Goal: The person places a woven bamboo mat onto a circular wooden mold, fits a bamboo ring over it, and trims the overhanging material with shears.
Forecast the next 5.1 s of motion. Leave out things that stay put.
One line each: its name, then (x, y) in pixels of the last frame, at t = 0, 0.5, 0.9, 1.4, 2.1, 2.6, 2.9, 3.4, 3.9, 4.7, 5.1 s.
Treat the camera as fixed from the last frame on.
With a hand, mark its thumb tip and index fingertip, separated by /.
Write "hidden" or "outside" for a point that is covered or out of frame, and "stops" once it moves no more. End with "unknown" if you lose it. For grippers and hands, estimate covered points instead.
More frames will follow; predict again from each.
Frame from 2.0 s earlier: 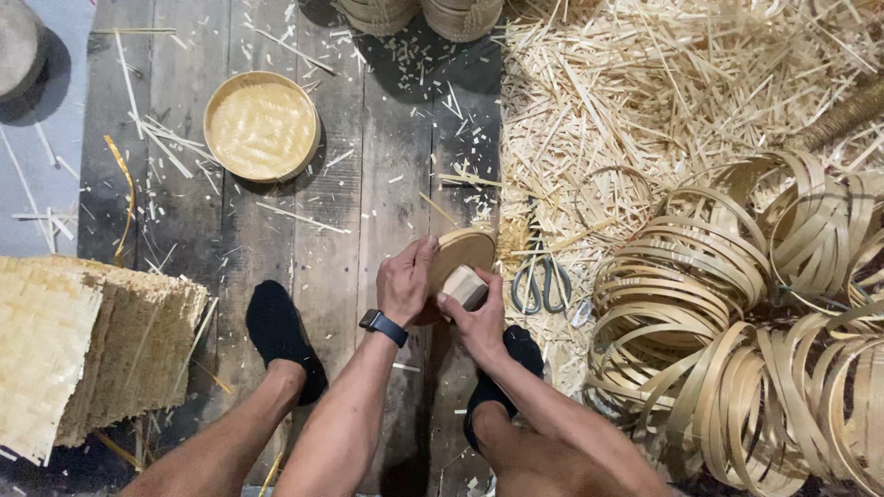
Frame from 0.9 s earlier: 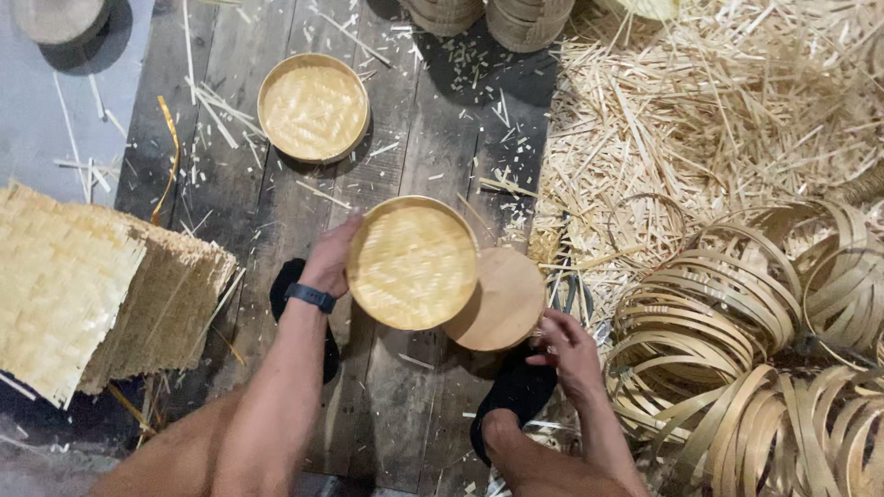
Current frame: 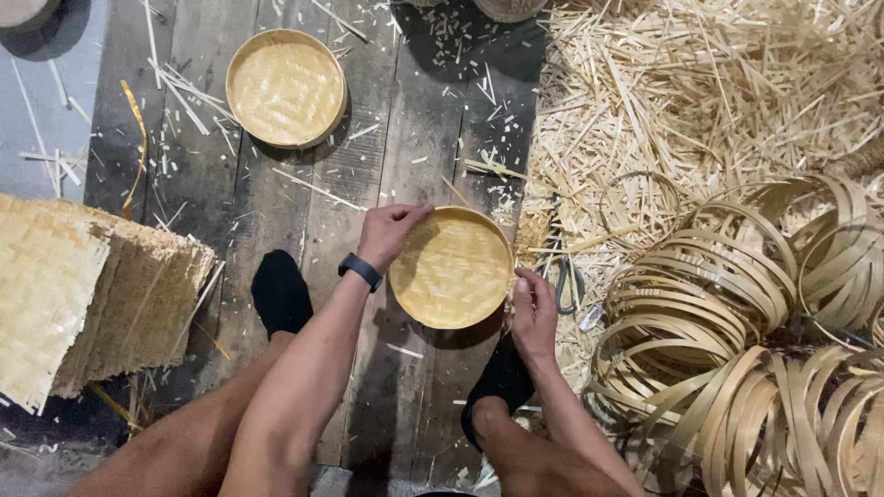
round woven bamboo tray: (450, 268) (455, 260) (458, 262) (476, 243) (299, 82) (297, 84) (306, 83) stops
square woven bamboo mat: (41, 297) (41, 297) (41, 297) (41, 297) (41, 297) (41, 297) (41, 297) (3, 303) (319, 177) (467, 269) (465, 267)
left hand: (428, 209)/(427, 209) (399, 283)/(397, 277) (401, 273)/(391, 261) (456, 313)/(472, 293) (310, 151)/(316, 131) (309, 156)/(317, 136) (284, 145)/(277, 108) (57, 216)/(32, 181) (313, 256)/(314, 238) (422, 269)/(410, 259) (421, 266)/(409, 258)
right hand: (518, 285)/(519, 274) (508, 295)/(514, 287) (505, 303)/(510, 299) (514, 329)/(510, 331) (516, 338)/(512, 335) (517, 336)/(513, 333) (518, 333)/(515, 331) (509, 324)/(507, 323) (534, 304)/(522, 302) (520, 283)/(527, 273) (517, 282)/(526, 273)

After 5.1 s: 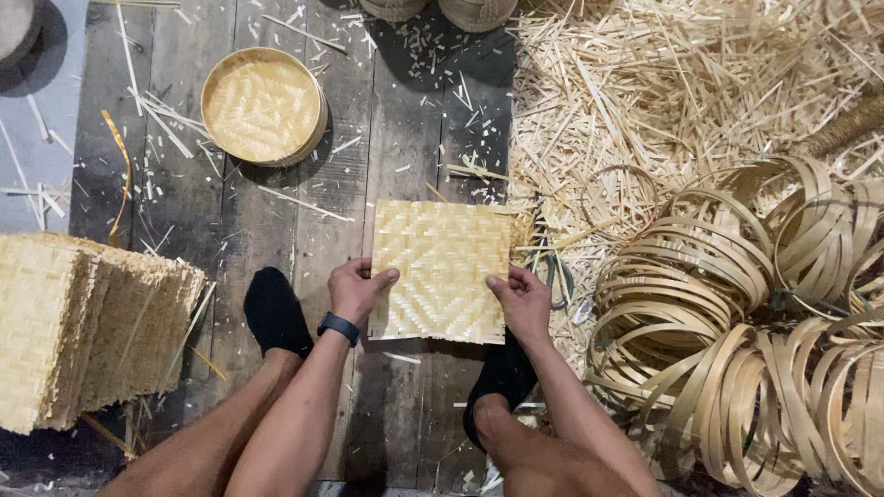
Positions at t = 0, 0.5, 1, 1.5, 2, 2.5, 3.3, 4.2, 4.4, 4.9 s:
thin bamboo ring: hidden hidden outside (765, 411) (541, 392) (494, 423) (446, 305) (417, 238) (412, 240) (444, 249)
left hand: (395, 273)/(382, 266) (397, 272)/(382, 272) (388, 248)/(356, 235) (420, 224)/(434, 222) (494, 282)/(502, 299) (426, 244)/(427, 321) (386, 217)/(381, 249) (319, 204)/(332, 233) (312, 200)/(324, 230) (366, 223)/(375, 230)
right hand: (491, 281)/(500, 271) (508, 278)/(525, 264) outside (731, 334)/(717, 342) (543, 331)/(562, 296) (444, 333)/(448, 320) (531, 229)/(532, 274) (530, 248)/(498, 277) (522, 259)/(499, 298) (506, 242)/(511, 232)

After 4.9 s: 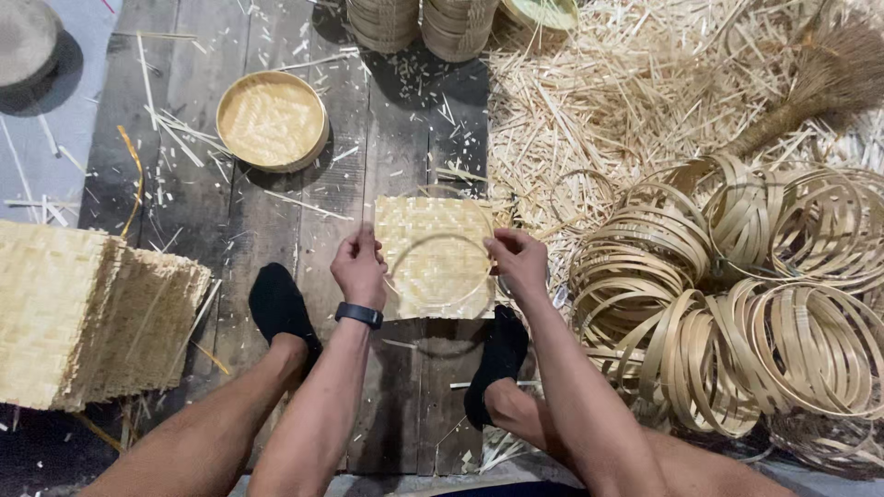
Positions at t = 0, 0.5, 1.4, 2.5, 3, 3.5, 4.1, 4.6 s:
square woven bamboo mat: (435, 257) (435, 257) (435, 257) (457, 249) (443, 262) (439, 265) (437, 269) (436, 272)
thin bamboo ring: (435, 248) (437, 258) (435, 266) (455, 258) (443, 260) (439, 264) (438, 268) (436, 272)
left hand: (366, 226)/(372, 234) (390, 253)/(383, 247) (386, 258)/(378, 253) (445, 218)/(446, 211) (442, 209)/(441, 209) (442, 210)/(432, 216) (442, 213)/(431, 221) (441, 217)/(428, 228)
right hand: (489, 241)/(492, 233) (488, 249)/(494, 244) (485, 256)/(491, 254) (415, 312)/(421, 267) (457, 215)/(458, 206) (458, 216)/(458, 216) (466, 216)/(469, 228) (466, 214)/(472, 232)

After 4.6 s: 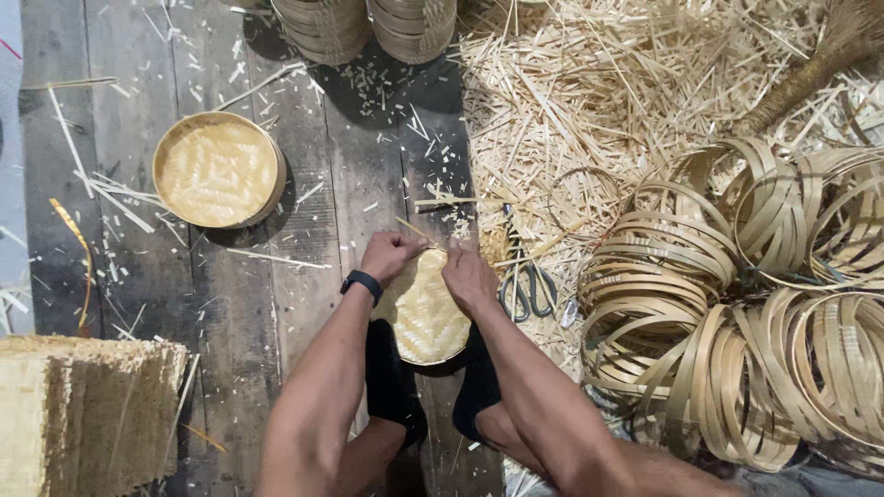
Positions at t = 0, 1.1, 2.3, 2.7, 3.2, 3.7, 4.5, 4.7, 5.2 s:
circular wooden mold with handle: hidden hidden (428, 304) (430, 302) (431, 300) (435, 293) (434, 286) stops
square woven bamboo mat: (428, 306) (416, 291) (460, 314) (466, 313) (467, 312) (473, 298) (471, 303) (466, 289) (473, 292)
thin bamboo ring: (428, 306) (417, 289) (428, 307) (430, 305) (430, 302) (435, 296) (433, 289) (428, 285) (435, 279)
large metal shears: (521, 275) (521, 275) (586, 342) (589, 164) (529, 295) (630, 197) outside outside (574, 324)
left hand: (425, 242)/(413, 254) (383, 269)/(363, 249) (450, 320)/(409, 281) (451, 320)/(414, 279) (451, 314)/(413, 276) (457, 310)/(419, 271) (453, 305)/(415, 262) (446, 299)/(407, 260) (452, 300)/(412, 249)
right hand: (452, 241)/(463, 254) (559, 254)/(574, 234) (593, 342)/(597, 341) (592, 177)/(609, 180) (517, 300)/(524, 310) (647, 170)/(607, 193) (878, 344)/(852, 327) outside (572, 357)/(586, 362)

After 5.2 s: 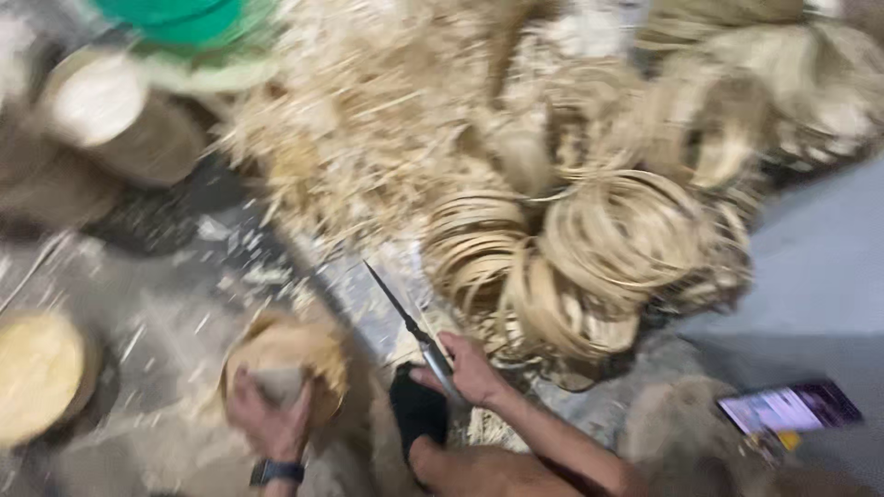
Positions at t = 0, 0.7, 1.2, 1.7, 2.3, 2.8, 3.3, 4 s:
circular wooden mold with handle: (283, 376) (292, 380) (293, 384) (302, 383) (292, 388) (289, 395) stops
square woven bamboo mat: (325, 363) (295, 337) (333, 375) (333, 411) (241, 406) (235, 390) (233, 398) (238, 417)
thin bamboo ring: (283, 376) (294, 382) (294, 385) (302, 387) (293, 391) (288, 399) stops
large metal shears: (418, 335) (376, 340) (367, 325) (352, 325) (346, 323) (360, 322) (353, 324) (343, 336)
left hand: (311, 382)/(242, 365) (324, 385)/(257, 369) (323, 387)/(267, 368) (326, 401)/(279, 362) (311, 394)/(256, 373) (307, 412)/(277, 369) (325, 402)/(276, 371) (322, 414)/(301, 382)
right hand: (417, 371)/(438, 364) (388, 355)/(404, 323) (377, 329)/(393, 307) (367, 325)/(380, 301) (366, 314)/(373, 298) (375, 317)/(383, 298) (366, 326)/(376, 306) (364, 331)/(367, 313)

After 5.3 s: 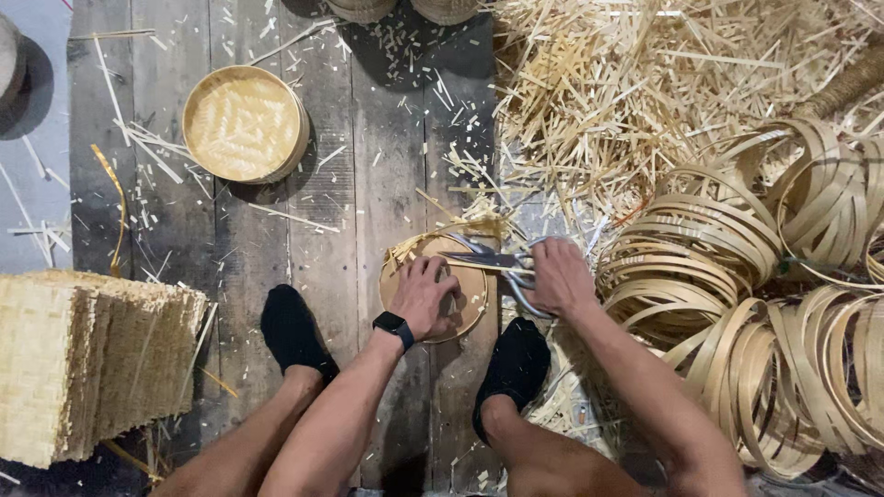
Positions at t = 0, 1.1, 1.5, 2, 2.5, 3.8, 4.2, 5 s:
large metal shears: (503, 265) (494, 263) (503, 263) (504, 265) (555, 250) (537, 228) stops
left hand: (446, 326)/(455, 293) (440, 313)/(429, 264) (430, 313)/(435, 267) (427, 318)/(444, 271) (444, 298)/(435, 255) (396, 272)/(391, 274) (394, 280)/(383, 275) (413, 319)/(416, 319)
right hand: (516, 280)/(540, 255) (511, 275)/(535, 258) (515, 274)/(541, 261) (539, 279)/(544, 261) (555, 264)/(571, 250) (484, 297)/(499, 292) (478, 296)/(488, 296) (473, 310)/(479, 315)

